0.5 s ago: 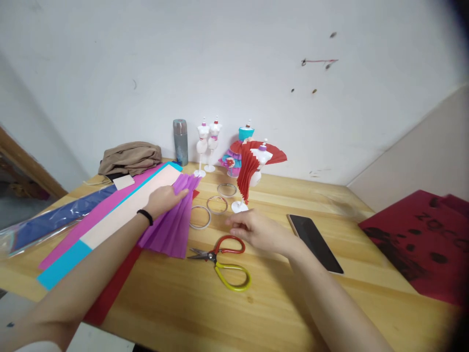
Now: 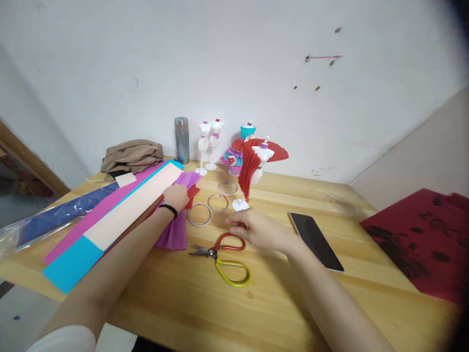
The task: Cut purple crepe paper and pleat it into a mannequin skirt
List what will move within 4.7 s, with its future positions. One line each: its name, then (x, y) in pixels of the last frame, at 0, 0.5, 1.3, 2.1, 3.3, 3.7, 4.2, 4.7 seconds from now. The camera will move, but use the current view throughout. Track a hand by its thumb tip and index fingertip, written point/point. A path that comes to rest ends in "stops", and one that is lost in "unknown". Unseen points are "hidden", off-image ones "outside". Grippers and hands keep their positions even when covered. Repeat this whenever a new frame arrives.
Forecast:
purple crepe paper sheet: (177, 215) (176, 167) (250, 174) (236, 206) (226, 210) (230, 210) (227, 203) (233, 198)
left hand: (184, 193)/(183, 193) (170, 164)/(170, 168) (243, 186)/(251, 178) (244, 194)/(254, 183) (236, 186)/(238, 181) (238, 187)/(242, 183) (235, 189)/(240, 187) (242, 203)/(243, 192)
right hand: (232, 230)/(234, 236) (226, 222)/(222, 222) (260, 189)/(253, 184) (254, 192)/(248, 186) (235, 202)/(233, 203) (234, 200)/(229, 202) (229, 206)/(228, 207) (239, 196)/(241, 204)

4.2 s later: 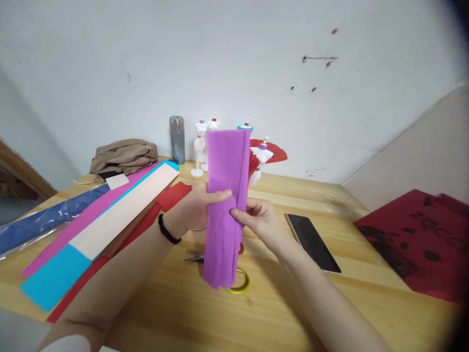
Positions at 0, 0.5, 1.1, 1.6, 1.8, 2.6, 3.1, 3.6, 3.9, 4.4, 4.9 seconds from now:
purple crepe paper sheet: (226, 207) (232, 202) (198, 165) (210, 186) (209, 183) (211, 185) (235, 191) (232, 195) (215, 181) (209, 205) (210, 210)
red and yellow handled scissors: (233, 271) (233, 271) (221, 265) (222, 264) (230, 263) (259, 209) (277, 201) (270, 207) (271, 207) (263, 223) (259, 224)
left hand: (234, 193)/(240, 190) (241, 207)/(242, 195) (206, 180)/(207, 174) (217, 191)/(217, 186) (217, 191)/(216, 184) (220, 191)/(222, 180) (245, 210)/(247, 192) (246, 207)/(244, 192) (228, 192)/(225, 179) (225, 204)/(227, 193) (227, 208)/(230, 200)
right hand: (228, 211)/(226, 211) (239, 200)/(241, 208) (228, 264)/(226, 258) (234, 268)/(222, 254) (245, 268)/(231, 256) (236, 204)/(247, 203) (245, 199)/(261, 205) (240, 207)/(257, 210) (241, 209)/(253, 206) (252, 227)/(266, 225) (248, 229)/(261, 226)

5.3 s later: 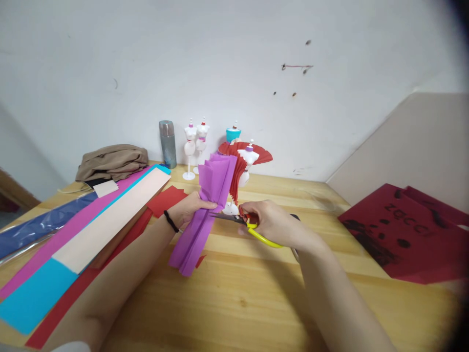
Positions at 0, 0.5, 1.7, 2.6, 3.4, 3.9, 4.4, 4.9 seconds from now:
purple crepe paper sheet: (203, 213) (204, 211) (211, 210) stops
red and yellow handled scissors: (248, 223) (254, 230) (258, 221) stops
right hand: (239, 229)/(251, 227) (247, 237)/(255, 234) (246, 231)/(254, 222) (244, 231)/(260, 228) (245, 231)/(262, 231) stops

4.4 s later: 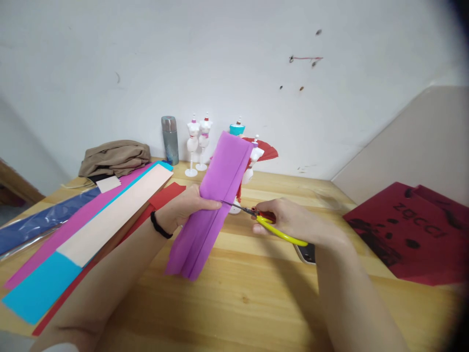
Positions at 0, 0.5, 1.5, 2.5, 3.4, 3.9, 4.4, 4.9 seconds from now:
left hand: (225, 207)/(226, 197) (227, 207)/(226, 197) (228, 208)/(229, 199) (226, 206)/(230, 200) (230, 210)/(231, 201) (228, 208)/(231, 202) (227, 207)/(229, 204) (228, 210)/(229, 208)
right hand: (249, 229)/(266, 228) (250, 229)/(267, 229) (255, 229)/(273, 225) (251, 230)/(266, 228) (248, 229)/(266, 228) (249, 227)/(266, 229) (250, 233)/(267, 230) (243, 231)/(256, 229)

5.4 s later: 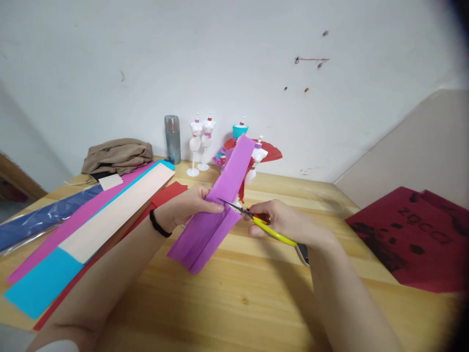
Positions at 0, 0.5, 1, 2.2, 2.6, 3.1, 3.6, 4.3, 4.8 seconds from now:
purple crepe paper sheet: (217, 207) (216, 208) (216, 208) (212, 215) (209, 217) (209, 224) (208, 223) (200, 225) (202, 226)
red and yellow handled scissors: (256, 219) (257, 219) (257, 220) (253, 222) (250, 224) (248, 229) (249, 227) (256, 225) (253, 222)
left hand: (229, 211)/(231, 211) (227, 213)/(230, 211) (227, 213)/(229, 212) (229, 193)/(221, 207) (223, 194)/(214, 208) (227, 199)/(220, 211) (225, 190)/(216, 214) (218, 206)/(214, 212) (222, 207)/(215, 213)
right hand: (242, 231)/(258, 229) (243, 234)/(251, 232) (244, 232)/(254, 233) (239, 233)/(262, 230) (237, 237)/(262, 229) (237, 244)/(255, 240) (240, 242)/(256, 239) (249, 244)/(258, 242) (250, 239)/(254, 246)

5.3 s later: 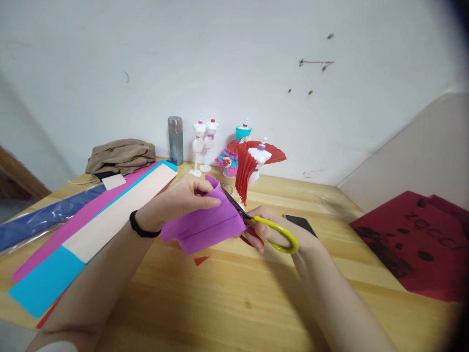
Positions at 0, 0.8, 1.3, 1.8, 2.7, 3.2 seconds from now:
left hand: (223, 202)/(207, 210) (224, 202)/(217, 206) (224, 202)/(215, 210) (218, 203)/(209, 209) (217, 207)/(212, 212) (217, 209)/(213, 213)

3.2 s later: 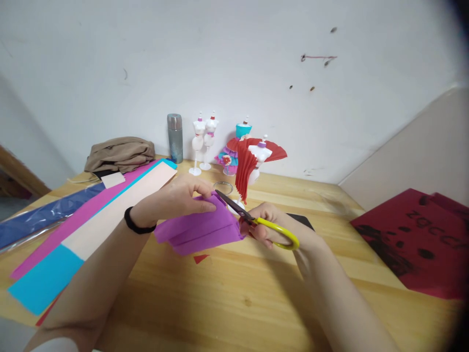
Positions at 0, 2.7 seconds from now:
purple crepe paper sheet: (203, 226) (226, 228)
red and yellow handled scissors: (257, 221) (235, 263)
right hand: (249, 234)/(262, 241) (221, 214)/(226, 213)

